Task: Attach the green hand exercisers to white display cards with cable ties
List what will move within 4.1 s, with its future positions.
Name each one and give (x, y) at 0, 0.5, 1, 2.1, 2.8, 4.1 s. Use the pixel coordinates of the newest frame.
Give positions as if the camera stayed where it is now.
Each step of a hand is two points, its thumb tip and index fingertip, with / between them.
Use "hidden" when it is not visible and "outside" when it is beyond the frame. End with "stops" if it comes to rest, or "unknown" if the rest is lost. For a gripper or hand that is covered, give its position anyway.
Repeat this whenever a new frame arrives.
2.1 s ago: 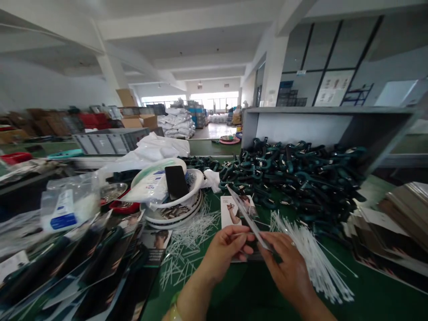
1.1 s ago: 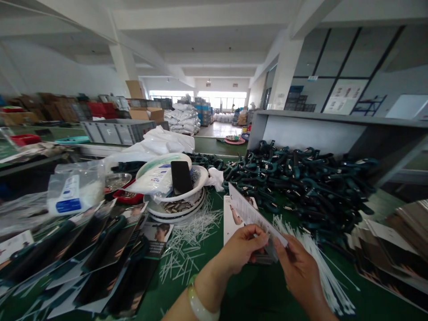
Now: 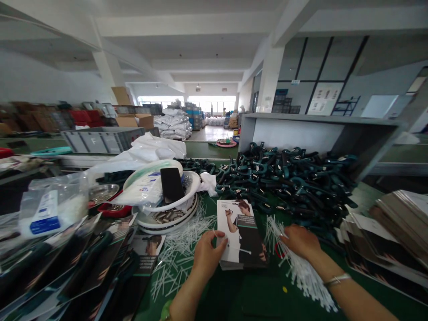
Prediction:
dark green hand exerciser: hidden hidden (263, 191) (238, 233) stops
left hand: (225, 240)/(224, 236) (230, 246)/(227, 230) (229, 247)/(227, 231) (218, 239)/(213, 221) (240, 220)/(241, 221) (240, 229)/(242, 226)
right hand: (285, 233)/(287, 238) (262, 207)/(255, 196) (267, 187)/(268, 187) (254, 230)/(248, 225) (243, 230)/(241, 232) (238, 230)/(243, 237)

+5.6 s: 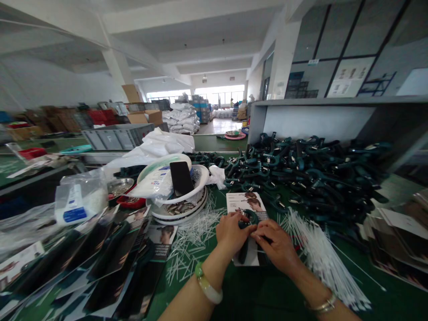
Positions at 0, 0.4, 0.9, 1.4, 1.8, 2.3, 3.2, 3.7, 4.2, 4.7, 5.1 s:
white cable tie: hidden hidden hidden hidden hidden (247, 242) (251, 243) (253, 241) (253, 241) (254, 240) (260, 241)
left hand: (253, 226)/(246, 222) (244, 218)/(238, 209) (235, 239)/(233, 237) (234, 239)/(233, 238) (234, 241)/(235, 239) (238, 246)/(244, 242) (243, 247)/(248, 243) (246, 246)/(253, 241) (248, 246)/(253, 242) (251, 244)/(255, 238) (258, 245)/(260, 243)
right hand: (256, 234)/(253, 238) (264, 250)/(264, 244) (270, 259)/(262, 258) (275, 264)/(266, 264) (283, 267)/(271, 267) (260, 240)/(258, 230) (260, 248)/(256, 250) (261, 243)/(255, 241) (261, 242)/(255, 242) (262, 245)/(253, 246) (264, 238)/(262, 243)

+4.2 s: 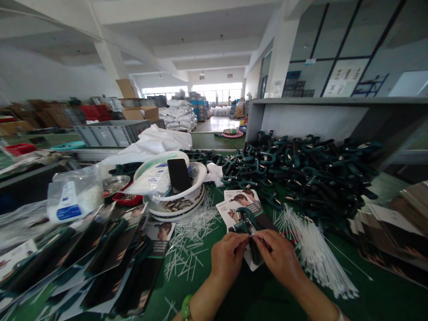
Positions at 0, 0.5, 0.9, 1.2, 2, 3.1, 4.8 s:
white and black printed display card: (246, 230) (245, 230) (248, 229) (250, 228) (250, 224) (256, 227) (256, 224)
dark green hand exerciser: (247, 227) (247, 226) (251, 223) (254, 223) (249, 220) stops
white cable tie: (250, 236) (251, 235) (257, 236) (267, 219) hidden (258, 246) (258, 246)
left hand: (245, 241)/(251, 237) (248, 239)/(252, 233) (255, 240)/(257, 238) (250, 241)/(253, 239) (240, 240)/(243, 233) (240, 234)/(239, 224) (256, 241)/(255, 238)
right hand: (258, 237)/(253, 237) (259, 240)/(251, 241) (261, 233)/(259, 238) (283, 208)/(278, 209) (249, 234)/(247, 240) outside/(372, 190) unknown

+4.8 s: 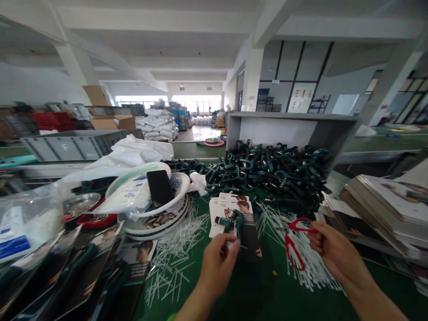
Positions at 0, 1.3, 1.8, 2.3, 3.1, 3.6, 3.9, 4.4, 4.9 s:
red-handled scissors: hidden (289, 248) hidden hidden (257, 229) (253, 231) (251, 231) (260, 227) (248, 242)

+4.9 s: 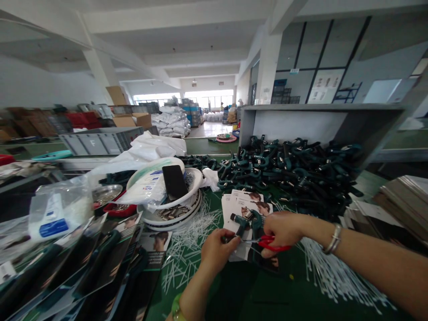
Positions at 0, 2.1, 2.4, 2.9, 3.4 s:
white and black printed display card: (253, 231) (88, 245) stops
dark green hand exerciser: (249, 226) (80, 236) stops
red-handled scissors: (265, 243) (301, 250) stops
white and black printed display card: hidden (244, 219) (243, 220) (247, 226) (254, 231)
white cable tie: hidden hidden (302, 226) (311, 206) (300, 219)
right hand: (266, 257)/(283, 245) (305, 226)/(308, 230) (304, 226)/(308, 234) (313, 216)/(309, 219) (293, 217)/(294, 220)

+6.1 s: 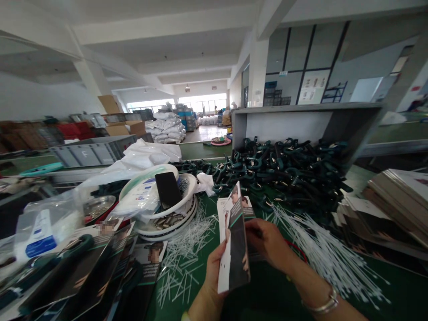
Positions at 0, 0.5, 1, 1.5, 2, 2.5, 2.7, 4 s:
white and black printed display card: (235, 239) (225, 232) (246, 233) (246, 233) (240, 231) (241, 229) (242, 229) (238, 230)
white cable tie: hidden hidden hidden hidden hidden (283, 214) (290, 206) (257, 232)
left hand: (229, 239)/(238, 245) (225, 234)/(228, 234) (232, 236)/(233, 226) (240, 235)/(237, 224) (232, 229)/(223, 217) unknown
right hand: (243, 231)/(237, 230) (231, 225)/(225, 222) (252, 214)/(246, 211) (247, 219)/(245, 222) (261, 211)/(260, 207) (288, 220)/(286, 224) (291, 214)/(290, 218) (246, 234)/(248, 237)

